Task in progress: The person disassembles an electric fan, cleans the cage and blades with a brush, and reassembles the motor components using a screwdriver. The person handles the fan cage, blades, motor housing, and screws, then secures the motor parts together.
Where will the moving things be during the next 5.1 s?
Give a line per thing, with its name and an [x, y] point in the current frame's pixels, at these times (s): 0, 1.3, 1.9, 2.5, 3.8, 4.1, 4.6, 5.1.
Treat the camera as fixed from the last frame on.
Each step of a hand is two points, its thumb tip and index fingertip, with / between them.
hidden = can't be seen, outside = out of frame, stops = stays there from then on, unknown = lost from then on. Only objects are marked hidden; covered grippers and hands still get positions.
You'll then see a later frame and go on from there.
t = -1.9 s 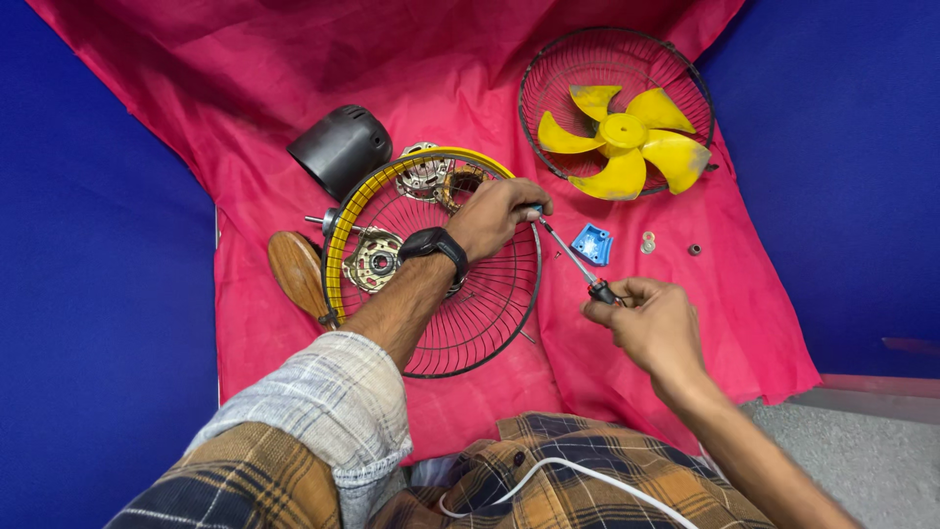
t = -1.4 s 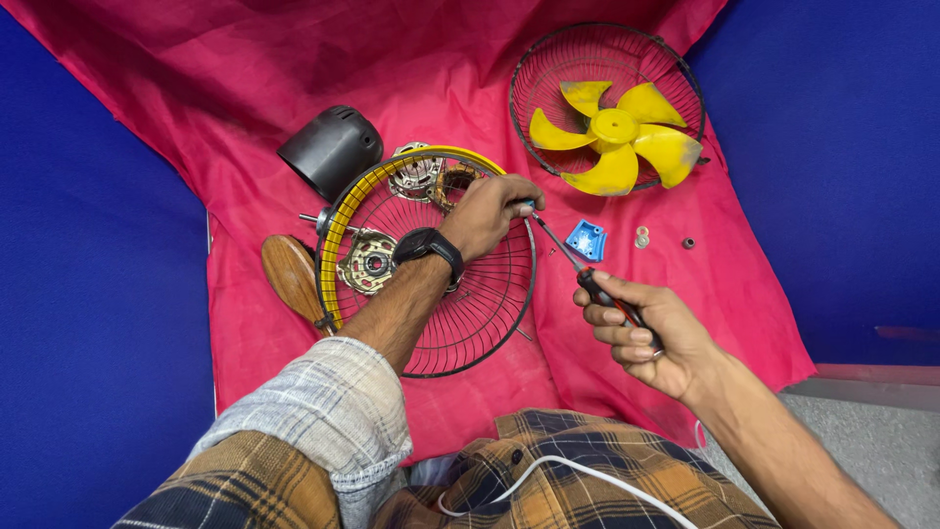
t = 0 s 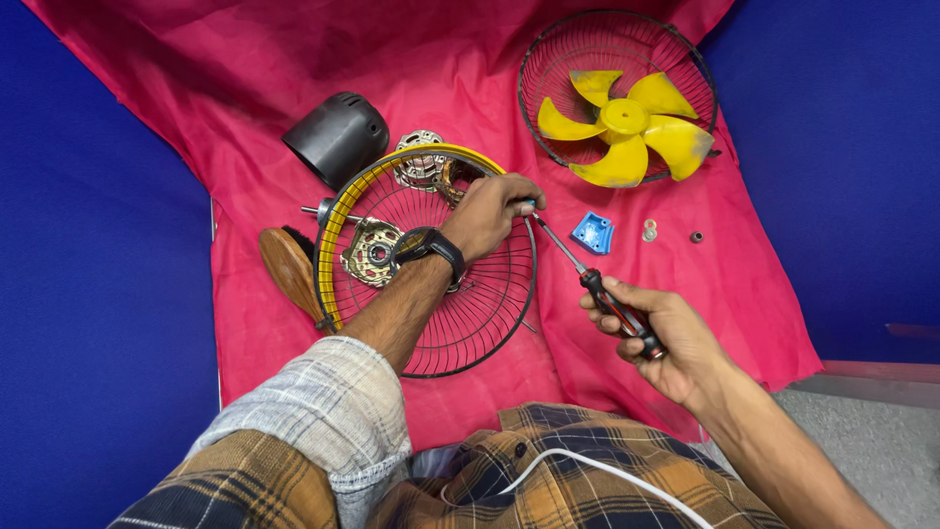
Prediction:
red and black screwdriver: [595, 284] [590, 287] [583, 287] [577, 292] [624, 267] [590, 221] [589, 221] [583, 230]
curved yellow fan handle: [382, 163] [382, 164] [383, 161] [381, 160] [389, 160] [404, 154] [412, 146] [403, 146]
left hand: [531, 208]/[538, 201] [531, 208]/[537, 202] [530, 207]/[538, 202] [529, 209]/[537, 202] [533, 212]/[543, 203] [537, 210]/[556, 177] [539, 211]/[558, 184] [536, 213]/[554, 187]
right hand: [610, 279]/[585, 302] [607, 288]/[585, 304] [589, 287]/[574, 308] [575, 281]/[562, 316] [582, 268]/[591, 280] [555, 211]/[546, 224] [549, 221]/[545, 228] [547, 226]/[543, 234]

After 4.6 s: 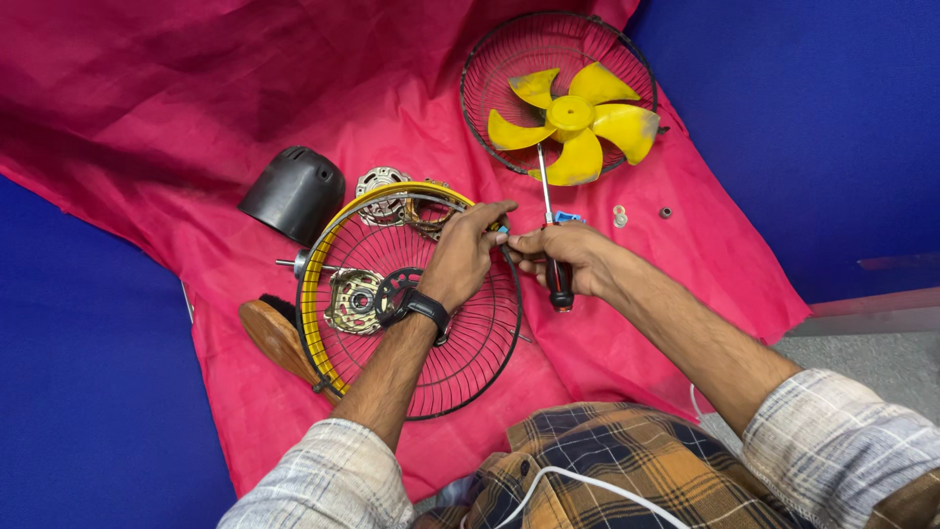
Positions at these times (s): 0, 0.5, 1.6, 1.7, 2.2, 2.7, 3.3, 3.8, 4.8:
red and black screwdriver: [552, 231] [549, 241] [546, 236] [545, 233] [529, 244] [535, 235] stops
black wire fan cage with open ring hub: [408, 300] [404, 303] [396, 310] [396, 312] stops
curved yellow fan handle: [360, 200] [351, 201] [333, 216] [331, 218] [322, 219] [319, 225] [315, 226] stops
left hand: [499, 234]/[512, 205] [497, 237]/[509, 208] [487, 246]/[500, 216] [488, 247]/[500, 217] [486, 244]/[499, 215] [483, 248]/[497, 218] stops
right hand: [513, 239]/[512, 246] [513, 244]/[510, 252] [507, 249]/[505, 252] [506, 251]/[504, 252] [499, 251]/[499, 256] [506, 251]/[502, 253] [506, 251]/[502, 256] [501, 254]/[502, 252] [499, 256]/[502, 256]

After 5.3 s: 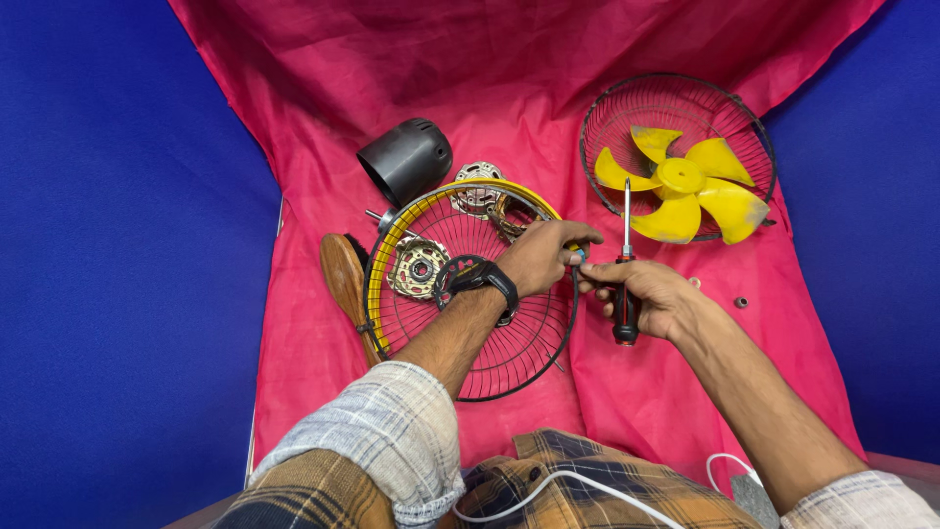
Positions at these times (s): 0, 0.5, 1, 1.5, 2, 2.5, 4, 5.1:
red and black screwdriver: [626, 263] [624, 267] [621, 266] [624, 271] [636, 270] [686, 297] [630, 271] [689, 280]
black wire fan cage with open ring hub: [470, 289] [469, 289] [469, 288] [471, 288] [473, 287] [481, 291] [486, 275] [538, 282]
curved yellow fan handle: [438, 191] [437, 190] [437, 191] [440, 190] [445, 185] [508, 190] stops
small grey-blue plastic clip: [580, 256] [579, 258] [578, 258] [582, 264] [599, 264] hidden hidden [482, 303]
left hand: [573, 258]/[597, 236] [575, 259]/[598, 240] [574, 257]/[599, 238] [582, 261]/[597, 244] [591, 266]/[603, 251] [483, 274]/[484, 260] [379, 297]/[365, 271] [384, 298]/[404, 300]
right hand: [588, 268]/[586, 274] [593, 274]/[590, 279] [588, 273]/[588, 276] [580, 277]/[594, 278] [601, 278]/[596, 281] [653, 297]/[658, 310] [602, 267]/[599, 271] [669, 251]/[660, 269]

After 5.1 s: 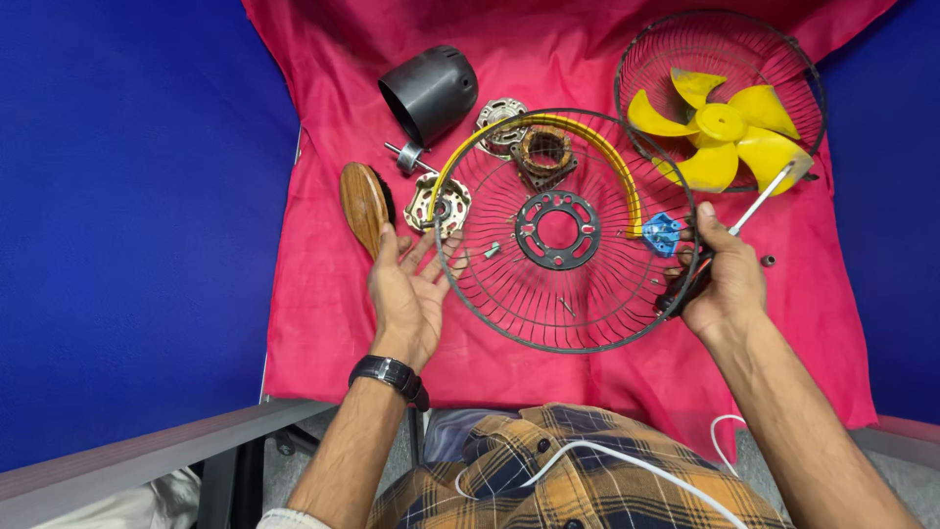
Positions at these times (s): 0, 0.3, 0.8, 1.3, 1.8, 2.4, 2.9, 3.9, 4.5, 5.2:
red and black screwdriver: [726, 240] [773, 261] [830, 302] [775, 322] [762, 300] [757, 298] [732, 300] [730, 287] [738, 255] [738, 255]
black wire fan cage with open ring hub: [558, 229] [602, 248] [655, 262] [620, 277] [609, 267] [607, 264] [585, 266] [572, 267] stops
wooden brush with black bristles: [370, 223] [370, 223] [370, 223] [370, 223] [370, 223] [370, 223] [370, 223] [385, 223] [488, 201] [693, 266]
small grey-blue plastic clip: [492, 251] [492, 251] [492, 251] [499, 246] [477, 264] stops
left hand: [394, 233]/[415, 237] [497, 279]/[492, 262] [503, 261]/[504, 239] [491, 253]/[495, 240] [485, 284]/[472, 248] [470, 339]/[454, 299] [462, 329]/[446, 296] [392, 278]/[362, 280] [490, 272]/[470, 271] [496, 283]/[473, 295]
right hand: [709, 205]/[696, 225] [765, 227]/[745, 245] [830, 266]/[810, 288] [777, 288]/[754, 305] [744, 274]/[738, 283] [732, 273]/[728, 282] [711, 273]/[706, 288] [715, 289]/[738, 294] [615, 219]/[605, 232] [696, 255]/[679, 284]

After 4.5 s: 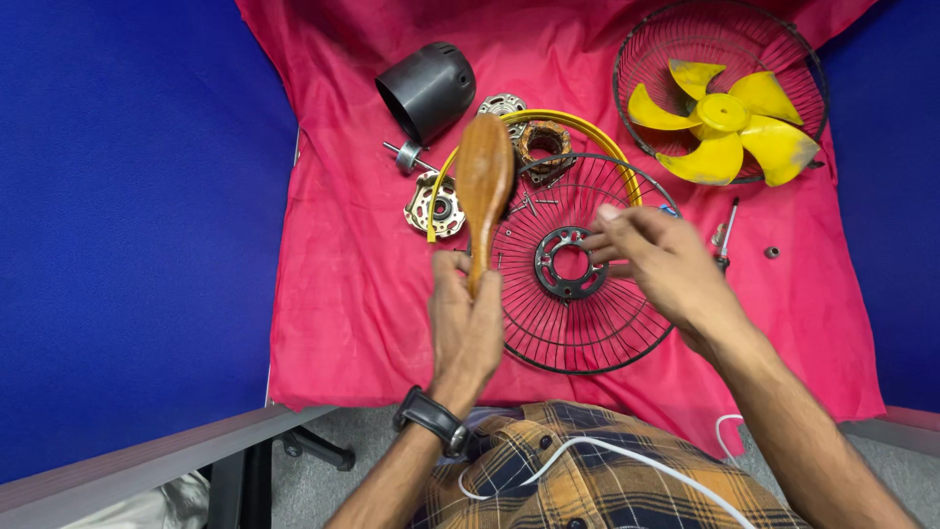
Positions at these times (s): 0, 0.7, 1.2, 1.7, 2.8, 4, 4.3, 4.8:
black wire fan cage with open ring hub: [570, 263] [577, 263] [601, 245] [605, 159] [575, 89] [586, 89] [563, 78] [575, 148]
wooden brush with black bristles: [483, 198] [688, 260] [700, 240] [600, 242] [697, 166] [618, 232] [759, 155] [771, 205]
left hand: [491, 269]/[472, 269] [498, 280]/[476, 293] [477, 227]/[506, 262] [498, 131]/[526, 163] [454, 81]/[487, 105] [451, 87]/[487, 104] [431, 77]/[467, 97] [464, 164]/[472, 183]
right hand: [616, 215]/[606, 228] [699, 250]/[682, 279] [688, 252]/[703, 242] [611, 276]/[599, 198] [695, 195]/[718, 133] [645, 271]/[635, 199] [704, 192]/[735, 197] [736, 191]/[723, 205]

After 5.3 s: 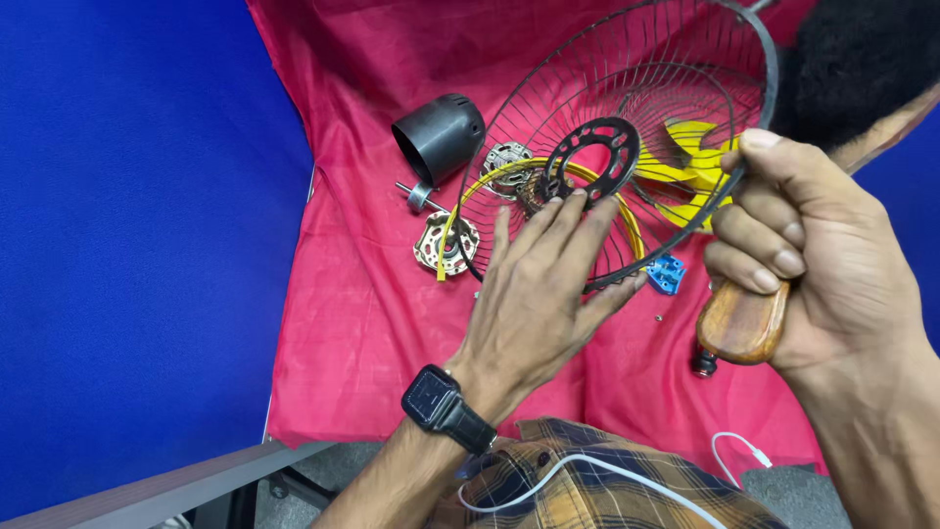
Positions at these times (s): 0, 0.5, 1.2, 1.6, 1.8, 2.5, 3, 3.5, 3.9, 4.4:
black wire fan cage with open ring hub: [595, 157] [595, 158] [561, 179] [531, 163] [521, 163] [534, 240] [458, 187] [551, 249] [565, 226] [608, 163]
wooden brush with black bristles: [808, 169] [580, 210] [677, 140] [676, 213] [626, 271] [531, 149] [703, 222] [787, 198] [775, 195] [904, 287]
yellow five-blade fan propeller: [701, 170] [701, 170] [701, 170] [701, 170] [701, 170] [701, 170] [701, 170] [701, 170] [728, 168] [822, 198]
left hand: [641, 297]/[599, 191] [431, 183]/[516, 182] [409, 183]/[499, 196] [377, 177]/[458, 173] [380, 178]/[453, 166] [416, 194]/[477, 203] [313, 209]/[380, 188] [421, 231]/[469, 248] [435, 224]/[479, 238] [470, 160]/[521, 172]
right hand: [775, 135]/[773, 170] [596, 245]/[653, 201] [680, 166]/[713, 196] [682, 237]/[694, 260] [631, 301]/[661, 311] [539, 183]/[594, 194] [692, 216]/[695, 255] [734, 216]/[758, 231] [738, 222]/[750, 213] [826, 306]/[840, 306]

